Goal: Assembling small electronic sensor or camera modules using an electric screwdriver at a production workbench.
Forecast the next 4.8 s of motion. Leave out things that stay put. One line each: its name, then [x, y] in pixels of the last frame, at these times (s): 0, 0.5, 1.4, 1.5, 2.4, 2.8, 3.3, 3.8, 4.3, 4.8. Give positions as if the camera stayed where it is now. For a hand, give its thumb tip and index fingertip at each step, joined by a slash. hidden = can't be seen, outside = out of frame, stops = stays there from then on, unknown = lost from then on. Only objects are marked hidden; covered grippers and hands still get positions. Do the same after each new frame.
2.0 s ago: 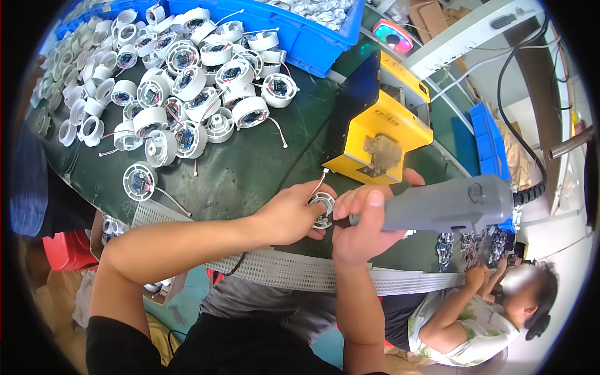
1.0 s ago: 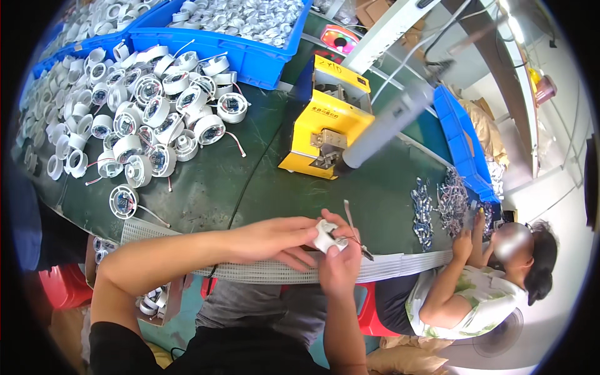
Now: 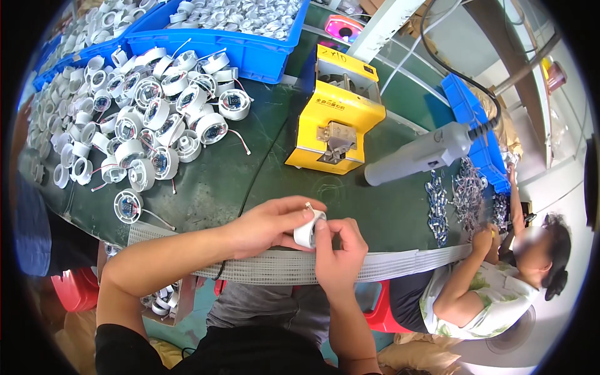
grey electric screwdriver: [418, 156] [418, 156] [418, 156] [418, 156] [415, 175] [397, 181] [379, 162] [413, 114] stops
white round housing with wired circuit board: [310, 229] [304, 208] [300, 220] [297, 213] [295, 209] [295, 209] [292, 207] hidden hidden hidden
white round housing with wired circuit board: hidden hidden hidden hidden hidden hidden [396, 204] [390, 207] [309, 223] [304, 223]
left hand: [307, 205]/[320, 205] [297, 202]/[314, 191] [307, 223]/[316, 201] [304, 216]/[311, 200] [297, 205]/[303, 196] [297, 203]/[306, 196] [299, 200]/[304, 195] [295, 192]/[298, 189] [301, 242]/[330, 220] [308, 223]/[323, 204]
right hand: [320, 225]/[323, 228] [332, 232]/[337, 218] [329, 210]/[352, 189] [375, 164]/[408, 148] [358, 165]/[387, 142] [331, 180]/[365, 148] [310, 180]/[343, 143] [377, 217]/[387, 214] [331, 224]/[339, 205] [331, 233]/[327, 232]

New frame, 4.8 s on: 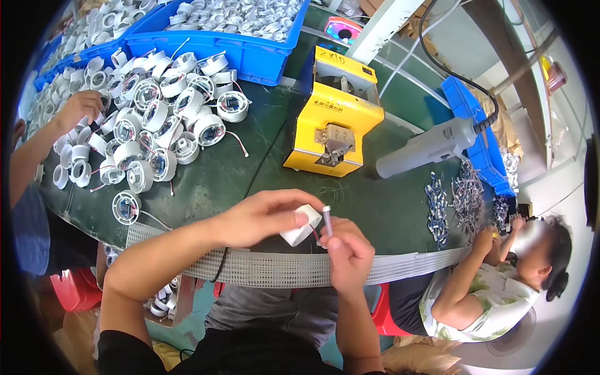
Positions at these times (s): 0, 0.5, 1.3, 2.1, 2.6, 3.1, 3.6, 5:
grey electric screwdriver: [427, 148] [427, 148] [427, 148] [427, 148] [410, 108] [411, 117] [383, 183] [409, 106]
white round housing with wired circuit board: [301, 225] [294, 224] [300, 221] [294, 217] [290, 215] [290, 211] [289, 211] hidden
white round housing with wired circuit board: hidden hidden hidden [391, 216] [391, 216] [391, 216] [391, 216] [317, 233]
left hand: [305, 225]/[321, 206] [301, 190]/[315, 216] [303, 200]/[325, 200] [303, 220]/[312, 204] [297, 216]/[304, 207] [296, 209]/[302, 204] [296, 207]/[304, 201] [315, 247]/[330, 216]
right hand: [329, 236]/[325, 234] [303, 241]/[308, 242] [306, 231]/[310, 218] [384, 140]/[411, 126] [368, 106]/[399, 94] [363, 112]/[394, 97] [337, 185]/[372, 151] [314, 256]/[334, 243]

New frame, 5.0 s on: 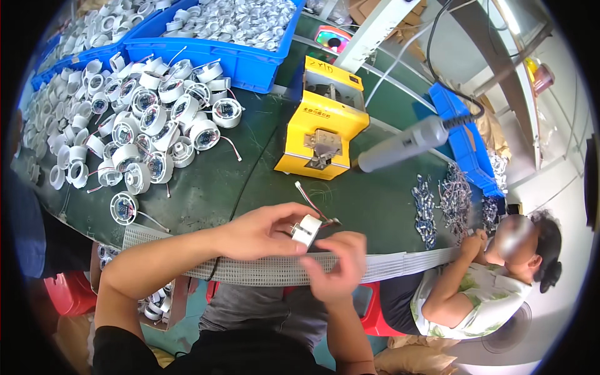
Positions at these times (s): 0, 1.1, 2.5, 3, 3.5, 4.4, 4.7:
grey electric screwdriver: [401, 146] [401, 146] [401, 146] [427, 122] [399, 146] [367, 190] [368, 146]
white round housing with wired circuit board: [307, 232] [283, 226] [301, 225] [287, 218] [287, 216] [289, 214] [225, 128]
left hand: [305, 244]/[319, 215] [290, 196]/[301, 214] [304, 229]/[308, 202] [289, 215]/[295, 207] [286, 211]/[290, 204] [292, 207]/[295, 202] [225, 142]/[227, 111]
right hand: [304, 253]/[323, 241] [298, 242]/[304, 243] [307, 220]/[313, 208] [385, 115]/[405, 101] [347, 140]/[382, 118] [303, 191]/[332, 164] [335, 212]/[377, 187]

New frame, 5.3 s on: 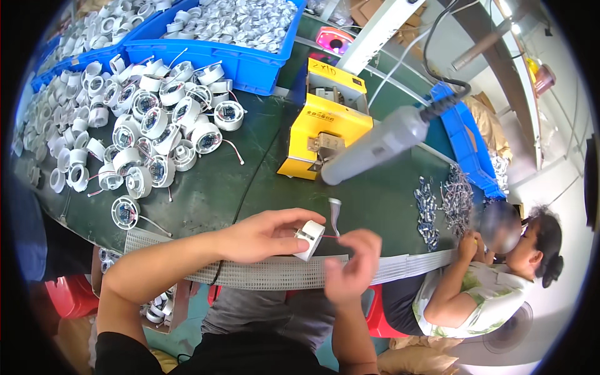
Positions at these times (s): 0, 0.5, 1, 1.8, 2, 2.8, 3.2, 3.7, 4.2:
grey electric screwdriver: [375, 147] [375, 147] [375, 147] [375, 147] [375, 147] [423, 124] [400, 128] [374, 184] [370, 181]
white round housing with wired circuit board: [308, 240] [290, 233] [288, 228] [299, 229] [305, 232] [292, 224] [292, 222] stops
left hand: [307, 246]/[325, 222] [291, 208]/[308, 212] [292, 202]/[305, 217] [297, 213]/[318, 206] [302, 219]/[322, 205] [291, 216]/[291, 207] [290, 213]/[296, 209] stops
right hand: [325, 256]/[342, 236] [318, 241]/[316, 243] [302, 244]/[309, 244] [307, 238]/[308, 225] [311, 230]/[326, 215] [383, 119]/[418, 106] [351, 126]/[385, 110] [321, 187]/[362, 154] [324, 183]/[359, 150]

